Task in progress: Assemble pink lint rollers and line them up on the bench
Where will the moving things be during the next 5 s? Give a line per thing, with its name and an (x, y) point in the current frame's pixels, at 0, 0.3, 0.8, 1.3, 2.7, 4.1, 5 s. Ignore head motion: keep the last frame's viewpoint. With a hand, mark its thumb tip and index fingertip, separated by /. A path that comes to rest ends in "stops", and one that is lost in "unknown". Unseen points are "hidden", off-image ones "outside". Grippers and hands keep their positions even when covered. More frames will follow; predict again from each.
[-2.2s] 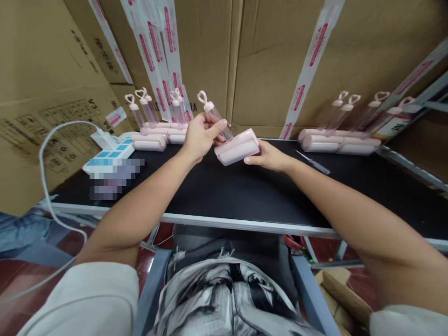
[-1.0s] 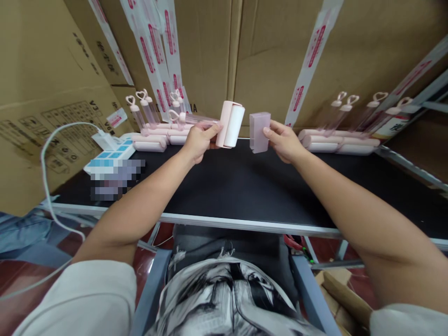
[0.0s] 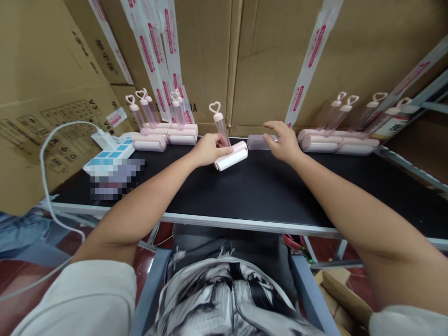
pink lint roller frame: (233, 150) (233, 162) (242, 138) (226, 132) (234, 166) stops
white adhesive roll: (232, 161) (228, 170) (235, 146) (216, 128) (236, 154) (234, 145) (237, 140)
pink heart-shaped handle cap: (216, 111) (238, 115) (295, 109) (277, 153) (245, 209) (258, 196) (258, 196)
translucent purple roller handle: (222, 131) (233, 138) (264, 129) (248, 144) (239, 185) (245, 181) (245, 181)
left hand: (233, 151)/(226, 150) (232, 160)/(229, 158) (237, 134)/(230, 130) (233, 137)/(225, 128) (243, 160)/(235, 161) (230, 151)/(223, 138) (235, 140)/(216, 132)
right hand: (263, 136)/(260, 127) (256, 136)/(250, 123) (266, 118)/(264, 125) (279, 160)/(250, 139) (245, 163)/(250, 151) (243, 153)/(243, 135) (249, 143)/(248, 135)

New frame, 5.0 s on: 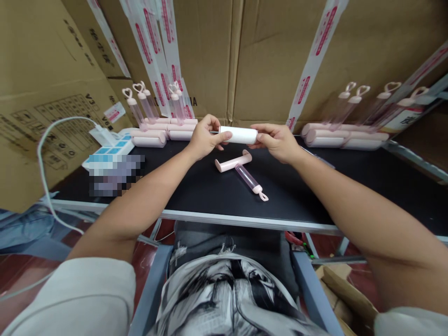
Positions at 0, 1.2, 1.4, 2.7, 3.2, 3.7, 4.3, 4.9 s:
pink lint roller frame: (233, 163) (233, 163) (233, 163) (233, 163) (236, 163) (230, 149) (218, 134) (205, 123)
white adhesive roll: (238, 135) (245, 133) (260, 122) (294, 128) stops
round pink end cap: hidden hidden (227, 132) (241, 144) (279, 151) (276, 157) stops
pink heart-shaped handle cap: (260, 193) (260, 193) (260, 193) (260, 193) (260, 193) (260, 173) (259, 145) (279, 141)
translucent purple roller handle: (246, 177) (246, 177) (246, 177) (246, 177) (246, 178) (243, 161) (241, 143) (226, 118)
left hand: (236, 135)/(216, 127) (241, 129)/(220, 127) (242, 126)/(222, 128) (247, 122)/(242, 132) (243, 158)/(235, 160) (237, 150)/(227, 155) (236, 140)/(226, 135) (223, 116)/(216, 125)
right hand: (251, 138)/(250, 129) (254, 138)/(253, 122) (265, 117)/(274, 106) (236, 151)/(233, 144) (277, 150)/(282, 156) (276, 156)/(274, 153) (250, 150)/(259, 155) (271, 144)/(274, 141)

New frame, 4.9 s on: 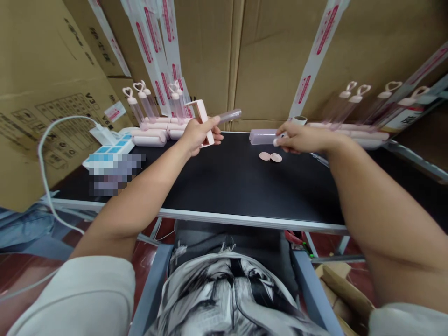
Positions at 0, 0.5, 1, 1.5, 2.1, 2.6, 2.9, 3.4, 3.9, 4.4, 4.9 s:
pink lint roller frame: (205, 122) (211, 126) (214, 129) (242, 139) (242, 136) (227, 123) (226, 125) (225, 125) (230, 131) (244, 143) (266, 144)
pink heart-shaped handle cap: (279, 140) (284, 149) (277, 149) hidden hidden (279, 149) stops
translucent purple roller handle: (227, 117) (232, 123) (237, 128) (255, 143) (257, 140) (290, 105) (275, 113) (270, 141) (270, 140) stops
left hand: (223, 115)/(216, 124) (228, 123)/(220, 127) (232, 125)/(224, 129) (249, 135)/(252, 136) (257, 136)/(251, 137) (238, 114)/(239, 121) (237, 118)/(236, 120) (234, 121)/(235, 122) (237, 128)/(232, 131) (236, 149)/(233, 150) (263, 144)/(259, 139)
right hand: (272, 143)/(275, 140) (276, 158)/(283, 155) (270, 144)/(275, 139) (248, 149)/(245, 146) (253, 145)/(249, 143) (280, 117)/(277, 112) (271, 123)/(271, 121) (264, 148)/(272, 145) (260, 143)/(271, 142) (266, 135)/(271, 138) (267, 135)/(273, 139)

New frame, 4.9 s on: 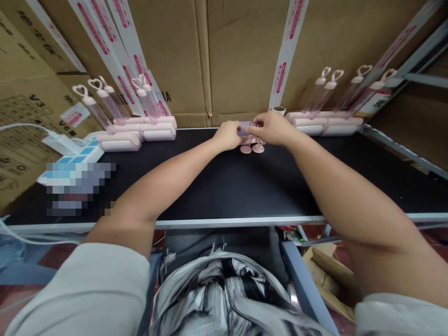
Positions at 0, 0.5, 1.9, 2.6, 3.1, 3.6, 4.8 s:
pink lint roller frame: (247, 139) (248, 141) (251, 136) (255, 134) (228, 140) stops
translucent purple roller handle: (251, 133) (252, 129) (252, 123) (252, 123) (253, 122) hidden (247, 123)
pink lint roller frame: (118, 136) (118, 136) (118, 136) (118, 136) (118, 136) hidden (165, 103)
translucent purple roller cover: (119, 146) (119, 146) (119, 146) (119, 146) (119, 146) hidden (201, 141)
translucent purple roller handle: (100, 117) (100, 117) (100, 117) (100, 117) hidden hidden (124, 95)
left hand: (245, 140)/(241, 134) (247, 153)/(240, 138) (251, 144)/(241, 145) (249, 141)/(239, 135) (112, 91)/(88, 77) unknown
right hand: (247, 130)/(253, 134) (244, 133)/(250, 134) (257, 144)/(260, 135) (258, 143)/(264, 133) (253, 126)/(264, 126) (230, 137)/(248, 139) (206, 146)/(206, 139)

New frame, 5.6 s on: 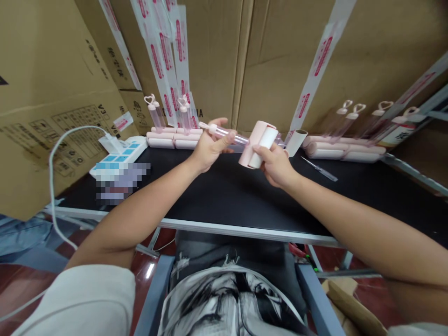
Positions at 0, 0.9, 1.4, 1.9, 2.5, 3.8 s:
pink lint roller frame: (251, 144) (237, 166) (237, 168) (231, 166) hidden (206, 174)
white adhesive roll: (263, 147) (243, 167) (244, 169) (243, 167) (245, 164) (243, 169)
round pink end cap: hidden hidden hidden (243, 166) (236, 160) (227, 168)
left hand: (236, 133)/(229, 124) (248, 173)/(238, 165) (248, 177)/(234, 166) (241, 180)/(230, 161) (224, 178)/(220, 169) (224, 170)/(230, 164)
right hand: (249, 146)/(252, 143) (235, 180)/(235, 168) (236, 181)/(231, 165) (234, 182)/(231, 166) (241, 175)/(237, 160) (260, 176)/(244, 168)

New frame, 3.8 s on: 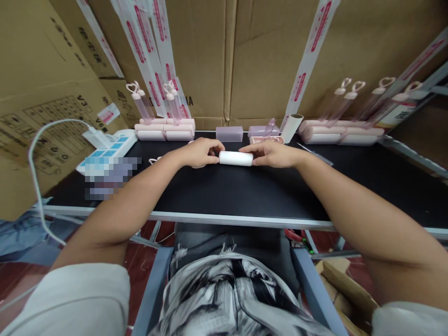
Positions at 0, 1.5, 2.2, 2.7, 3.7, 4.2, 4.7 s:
pink lint roller frame: (198, 166) (198, 166) (198, 166) (198, 166) (198, 166) (190, 149) (243, 149)
white adhesive roll: (236, 159) (233, 158) (231, 161) (231, 158) (207, 127) stops
round pink end cap: (220, 158) (216, 157) (211, 159) (211, 159) (210, 159) (210, 159) hidden
translucent purple roller handle: hidden hidden hidden hidden (178, 156) (176, 148) (225, 151)
left hand: (216, 161)/(223, 154) (215, 162)/(219, 155) (213, 164)/(213, 160) (225, 165)/(234, 150) (205, 126)/(199, 122) (182, 160)/(180, 155) (236, 161)/(222, 148)
right hand: (253, 165)/(237, 157) (253, 163)/(236, 154) (244, 171)/(236, 151) (236, 169)/(231, 156) (246, 164)/(244, 162) (241, 154)/(243, 155) (243, 144)/(234, 145)

